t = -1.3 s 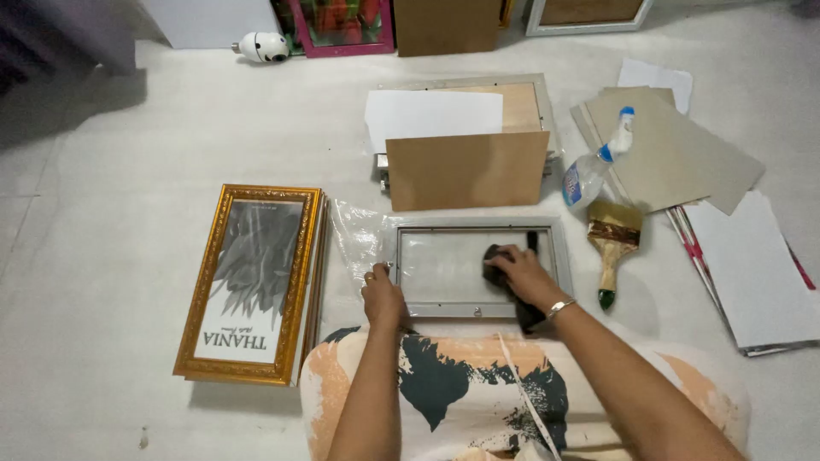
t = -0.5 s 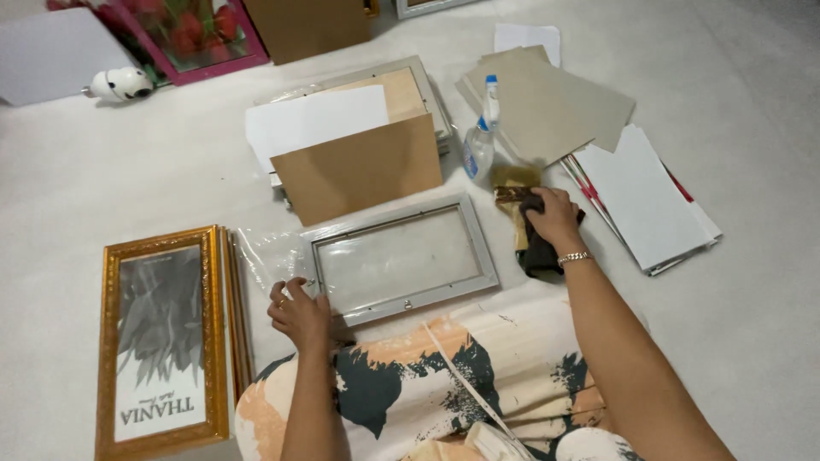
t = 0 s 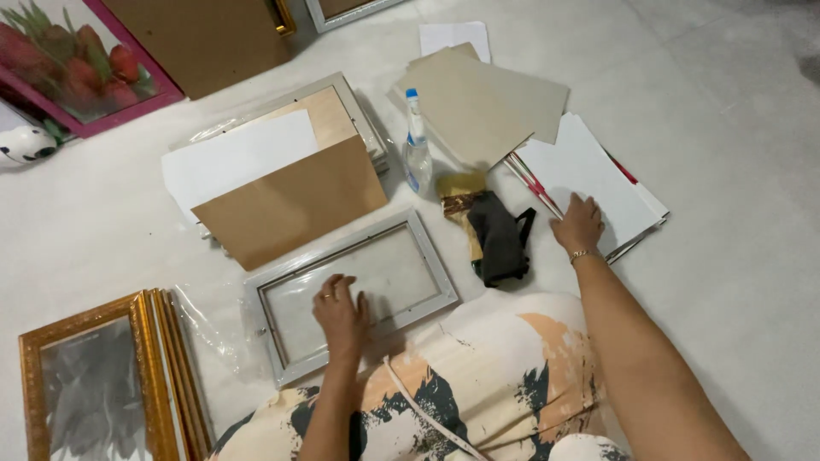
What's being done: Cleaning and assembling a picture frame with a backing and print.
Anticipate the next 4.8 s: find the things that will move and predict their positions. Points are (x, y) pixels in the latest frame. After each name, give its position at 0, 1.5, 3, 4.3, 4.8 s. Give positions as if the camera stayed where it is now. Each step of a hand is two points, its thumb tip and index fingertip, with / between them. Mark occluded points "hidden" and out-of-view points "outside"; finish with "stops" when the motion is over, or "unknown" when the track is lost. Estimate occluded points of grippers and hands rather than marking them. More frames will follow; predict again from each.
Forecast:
white-backed print sheet: (589, 183) (367, 284) (343, 300) stops
left hand: (363, 298)/(355, 280) (265, 330)/(266, 324) (300, 359)/(281, 342) (226, 339)/(214, 336) (267, 321)/(251, 306)
right hand: (553, 220)/(574, 197) (386, 310)/(383, 310) (380, 326)/(376, 304) (408, 296)/(409, 285) (398, 285)/(398, 282)

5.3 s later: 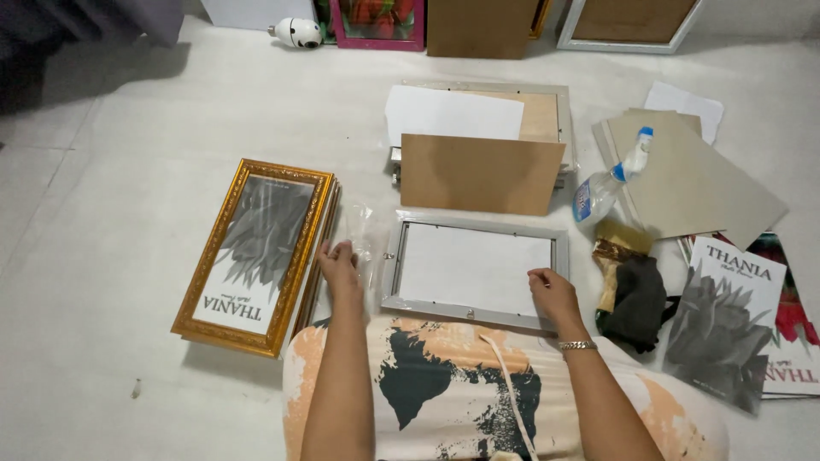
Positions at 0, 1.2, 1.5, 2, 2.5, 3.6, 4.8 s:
clear plastic wrap: (363, 250) (459, 264) (467, 264) (470, 265) (476, 266) (445, 258) (445, 258)
left hand: (351, 242)/(325, 242) (508, 278)/(498, 252) (472, 283)/(465, 252) (478, 303)/(481, 256) (471, 275)/(473, 270) (392, 271)/(390, 250) (421, 275)/(417, 254)
right hand: (532, 280)/(529, 276) (538, 255)/(523, 264) (520, 263)/(522, 254) (510, 272)/(505, 268) (491, 283)/(503, 253) (532, 285)/(537, 263) (553, 279)/(560, 255)

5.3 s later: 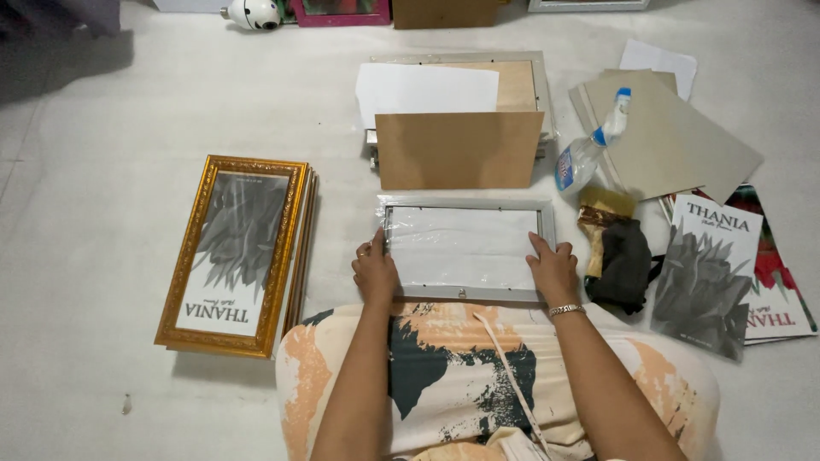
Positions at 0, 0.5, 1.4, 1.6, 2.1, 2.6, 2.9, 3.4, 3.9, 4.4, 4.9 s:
brown backing board: (457, 150) (457, 150) (457, 149) (458, 157) (438, 212) (367, 229) (369, 241) (369, 237) (387, 238) (415, 241) (447, 244)
left hand: (389, 257)/(381, 231) (385, 255)/(386, 239) (385, 241)/(361, 223) (383, 239)/(359, 223) (375, 236)/(368, 225) (298, 249)/(287, 251) (301, 250)/(288, 251) (309, 242)/(290, 244) (350, 250)/(302, 234) (377, 253)/(332, 237) (407, 257)/(363, 242)
right hand: (529, 258)/(532, 236) (519, 261)/(520, 238) (483, 149)/(478, 106) (482, 143)/(482, 132) (477, 191)/(478, 182) (520, 249)/(524, 225) (518, 248)/(517, 228) (517, 246)/(519, 224) (503, 249)/(523, 217) stops

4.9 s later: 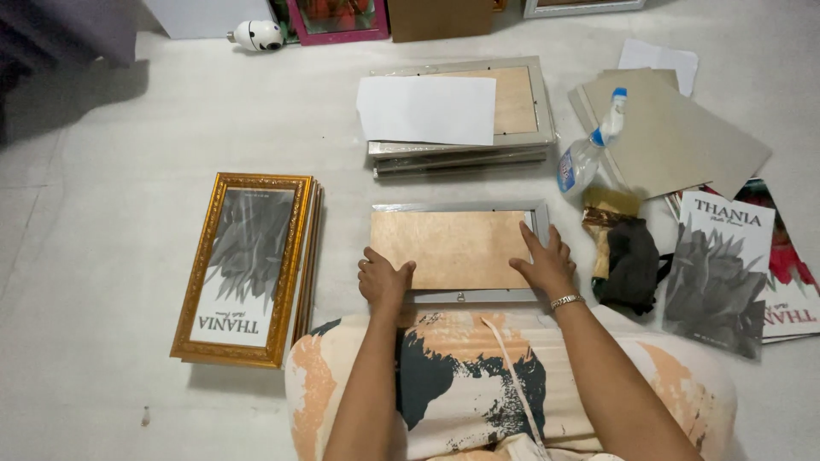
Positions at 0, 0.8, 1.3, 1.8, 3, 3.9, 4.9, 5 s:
left hand: (412, 265)/(368, 252) (424, 266)/(382, 245) (427, 264)/(395, 243) (403, 274)/(367, 252) (388, 261)/(369, 266) (448, 289)/(443, 259) (425, 284)/(430, 262) (424, 282)/(430, 262)
right hand: (510, 257)/(523, 223) (521, 258)/(529, 226) (521, 259)/(530, 227) (522, 258)/(530, 227) (533, 250)/(551, 244) (509, 294)/(515, 286) stops

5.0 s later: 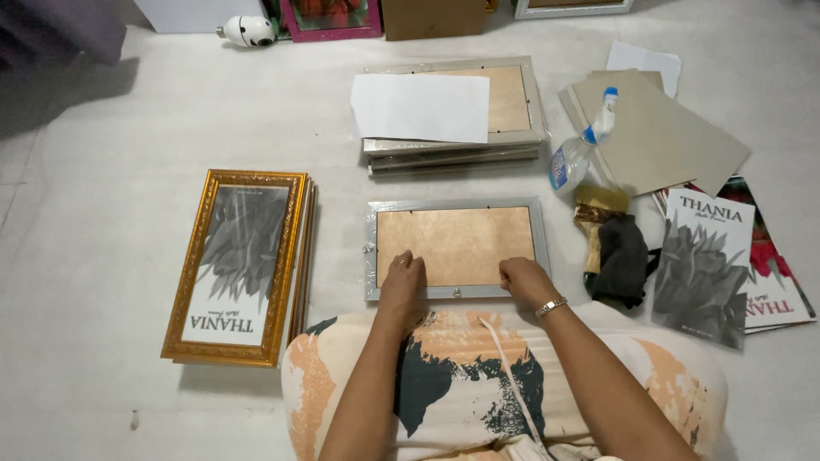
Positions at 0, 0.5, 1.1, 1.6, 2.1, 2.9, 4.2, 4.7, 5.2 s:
left hand: (418, 280)/(424, 261) (416, 273)/(417, 272) (398, 272)/(370, 255) (397, 271)/(374, 254) (397, 269)/(376, 253) (414, 237)/(404, 213) (477, 212)/(482, 209) (483, 221)/(487, 208) (490, 275)/(477, 245)
right hand: (502, 289)/(507, 287) (498, 273)/(503, 273) (501, 265)/(504, 271) (500, 265)/(503, 271) (499, 264)/(503, 269) (500, 263)/(504, 270) (501, 264)/(503, 269) (503, 259)/(504, 264) (526, 262)/(530, 249)

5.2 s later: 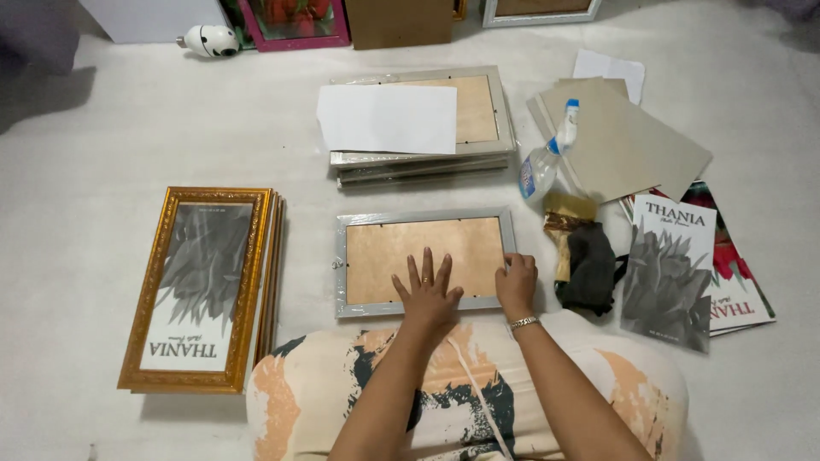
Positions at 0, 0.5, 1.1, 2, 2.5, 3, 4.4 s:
wide wooden paintbrush: (565, 225) (565, 225) (565, 228) (543, 256) (536, 263) (510, 205) (449, 290)
left hand: (463, 289)/(449, 258) (465, 291)/(450, 260) (463, 293)/(448, 259) (465, 295)/(449, 258) (370, 264)/(356, 252) (348, 261)/(310, 258) (350, 261)/(304, 256)
right hand: (500, 272)/(504, 259) (506, 265)/(503, 263) (542, 258)/(554, 249) (530, 243)/(544, 243) (514, 263)/(523, 242) (487, 189)/(508, 183) (437, 302)/(434, 283)

